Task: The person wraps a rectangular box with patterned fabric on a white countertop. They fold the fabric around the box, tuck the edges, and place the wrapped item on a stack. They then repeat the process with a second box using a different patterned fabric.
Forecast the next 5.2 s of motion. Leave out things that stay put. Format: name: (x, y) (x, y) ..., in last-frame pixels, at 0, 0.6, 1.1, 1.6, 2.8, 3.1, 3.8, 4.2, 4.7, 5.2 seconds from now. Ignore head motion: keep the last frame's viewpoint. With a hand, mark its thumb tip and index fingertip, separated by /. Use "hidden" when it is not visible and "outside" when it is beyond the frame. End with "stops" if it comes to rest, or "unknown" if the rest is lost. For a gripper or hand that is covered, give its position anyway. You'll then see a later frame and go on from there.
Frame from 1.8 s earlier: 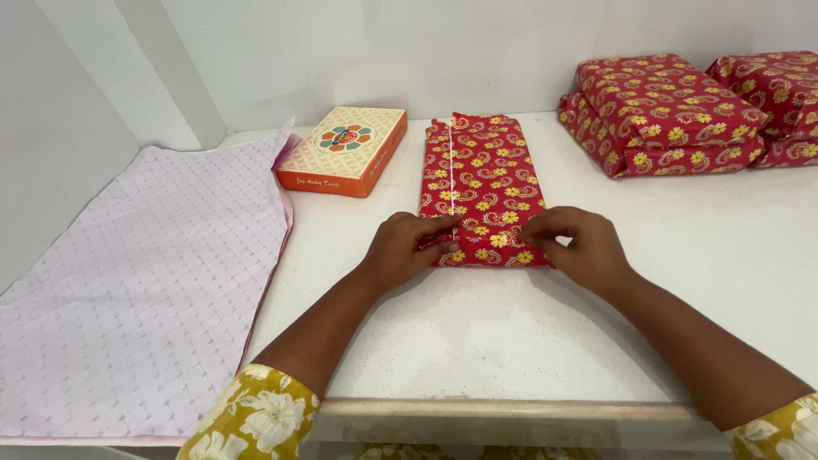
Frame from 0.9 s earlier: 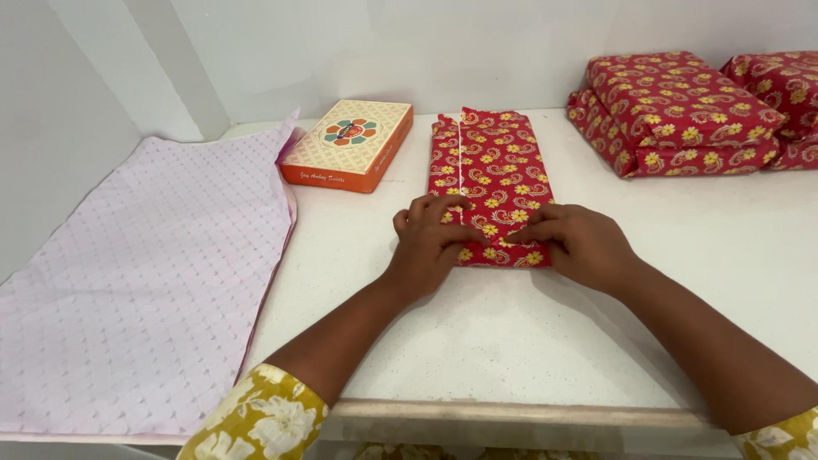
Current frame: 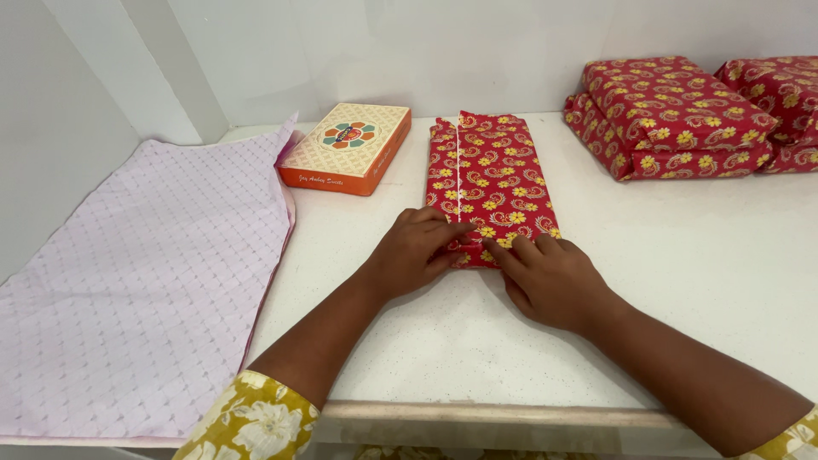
box wrapped in red floral paper: (491, 190) (491, 191) (490, 189) (490, 192) (491, 189) (494, 186) (513, 188) (513, 183) (507, 180) (504, 178)
left hand: (460, 260)/(471, 230) (456, 242)/(464, 231) (448, 237)/(439, 213) (456, 228)/(445, 215) (450, 247)/(449, 206) (456, 254)/(433, 192) (479, 251)/(458, 205) (499, 285)/(480, 208) (490, 252)/(460, 207) (485, 243)/(465, 192)
right hand: (508, 279)/(493, 244) (489, 276)/(478, 236) (473, 284)/(454, 239) (497, 255)/(476, 229) (499, 271)/(457, 243) (502, 268)/(469, 233) (491, 282)/(519, 238) (502, 272)/(521, 234) (512, 274)/(505, 218) (516, 260)/(523, 202)

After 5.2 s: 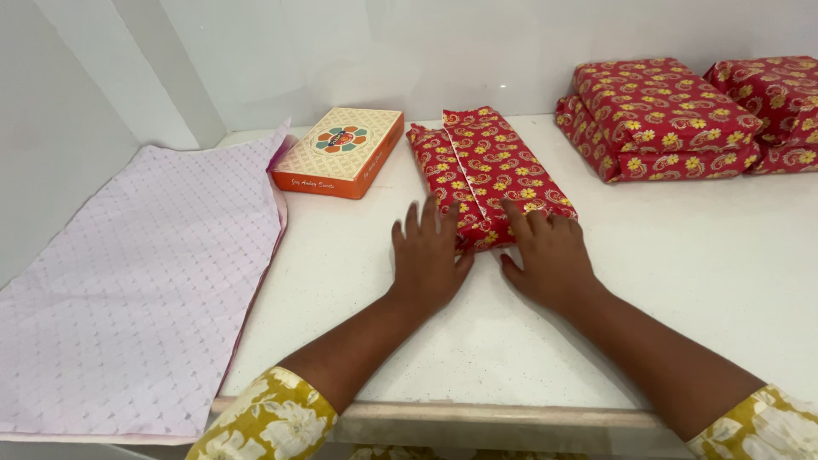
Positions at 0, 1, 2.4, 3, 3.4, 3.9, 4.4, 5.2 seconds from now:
left hand: (472, 244)/(452, 192) (503, 263)/(512, 232) (464, 227)/(475, 201) (483, 249)/(472, 202) (470, 234)/(471, 213) (476, 226)/(469, 209) (474, 221)/(466, 218) (454, 252)/(405, 182)
right hand: (504, 261)/(510, 203) (539, 257)/(529, 225) (519, 264)/(522, 202) (527, 250)/(529, 216) (533, 241)/(532, 233) (527, 223)/(537, 218) (514, 251)/(502, 224) (499, 262)/(497, 230)

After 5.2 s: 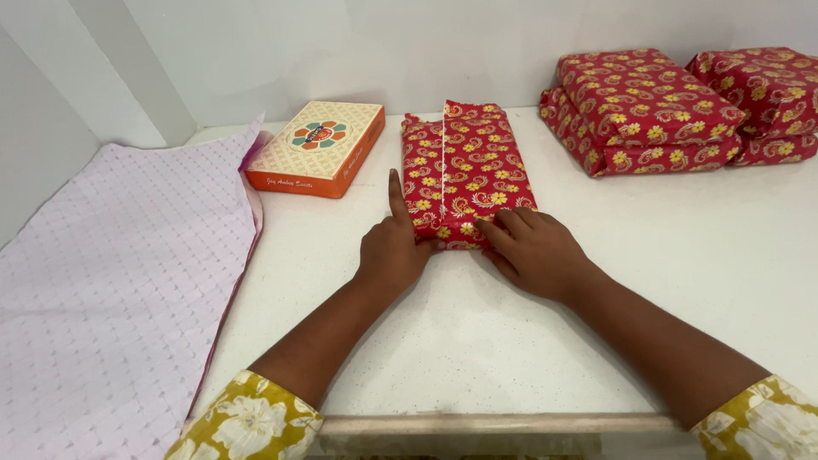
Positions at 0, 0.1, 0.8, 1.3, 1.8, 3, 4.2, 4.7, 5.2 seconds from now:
box wrapped in red floral paper: (467, 178) (467, 178) (482, 161) (472, 125) (457, 137) (515, 218) (483, 220) (480, 197) (475, 188)
left hand: (441, 246)/(388, 175) (443, 245)/(389, 173) (459, 212)/(389, 153) (473, 251)/(442, 192) (478, 247)/(461, 166) (436, 224)/(422, 173) (420, 237)/(425, 201) (424, 223)/(425, 194) (409, 226)/(421, 202)
right hand: (486, 256)/(483, 223) (486, 254)/(483, 221) (515, 217)/(521, 172) (579, 169)/(563, 173) (539, 208)/(501, 229) (558, 217)/(550, 183) (548, 235)/(530, 213) (553, 223)/(536, 206) (549, 241)/(532, 211)

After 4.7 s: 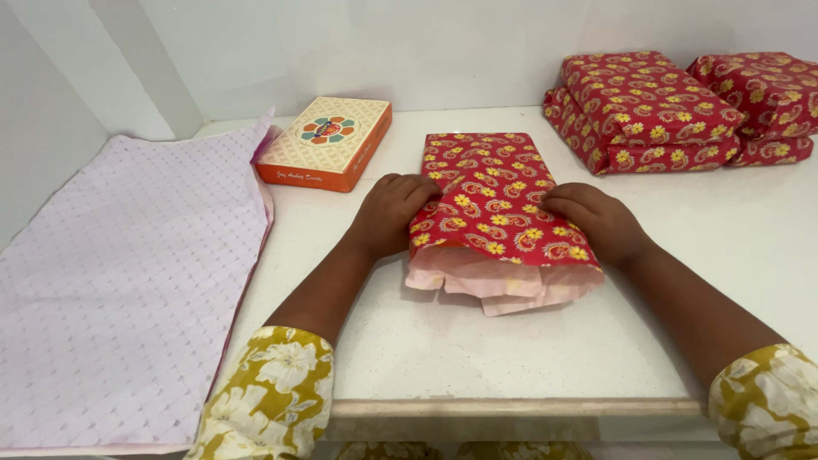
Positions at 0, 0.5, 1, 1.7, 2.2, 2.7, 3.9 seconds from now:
box wrapped in red floral paper: (491, 194) (486, 186) (489, 189) (490, 189) (487, 191) (485, 189) (477, 182)
left hand: (435, 219)/(437, 191) (420, 222)/(432, 199) (452, 266)/(463, 227) (485, 256)/(497, 233) (503, 249)/(516, 229) (528, 311)/(497, 266) (376, 235)/(400, 184)
right hand: (562, 222)/(546, 204) (558, 239)/(542, 210) (554, 240)/(530, 220) (573, 238)/(540, 207) (550, 251)/(537, 208) (547, 248)/(531, 209) (532, 245)/(514, 206)

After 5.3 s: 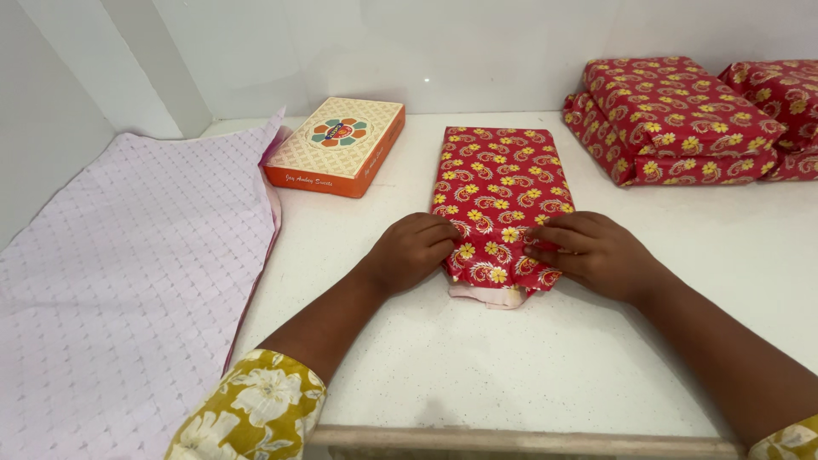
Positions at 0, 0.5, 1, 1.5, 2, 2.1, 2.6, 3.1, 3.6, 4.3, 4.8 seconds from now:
left hand: (447, 255)/(453, 245) (445, 271)/(457, 262) (443, 272)/(454, 266) (444, 273)/(456, 264) (455, 303)/(460, 276) (463, 305)/(470, 272) (451, 300)/(466, 275) (429, 288)/(423, 270) (449, 286)/(462, 279) (461, 266)/(457, 249) (462, 263)/(479, 220)
right hand: (556, 264)/(532, 252) (561, 276)/(540, 264) (580, 268)/(556, 252) (581, 278)/(559, 257) (569, 285)/(547, 265) (567, 288)/(550, 266) (569, 275)/(556, 255) (577, 292)/(597, 273) (586, 313)/(566, 289) (569, 278)/(569, 261) (569, 274)/(552, 230)

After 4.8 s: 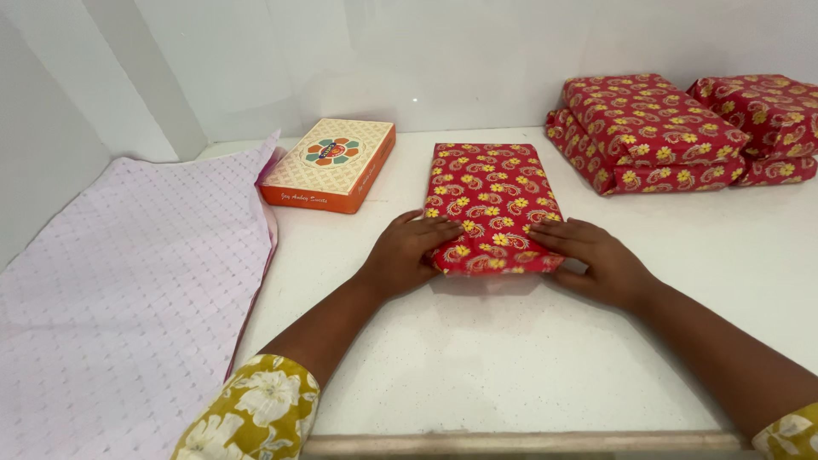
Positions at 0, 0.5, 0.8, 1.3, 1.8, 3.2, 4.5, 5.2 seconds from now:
left hand: (448, 270)/(463, 228) (445, 265)/(462, 231) (434, 263)/(460, 232) (440, 256)/(466, 239) (429, 257)/(466, 247) (440, 248)/(468, 229) (456, 251)/(461, 244) (454, 286)/(463, 248)
right hand: (552, 278)/(534, 236) (554, 267)/(525, 236) (549, 267)/(517, 247) (549, 263)/(516, 250) (553, 261)/(518, 251) (558, 259)/(523, 240) (551, 258)/(541, 249) (533, 252)/(512, 218)

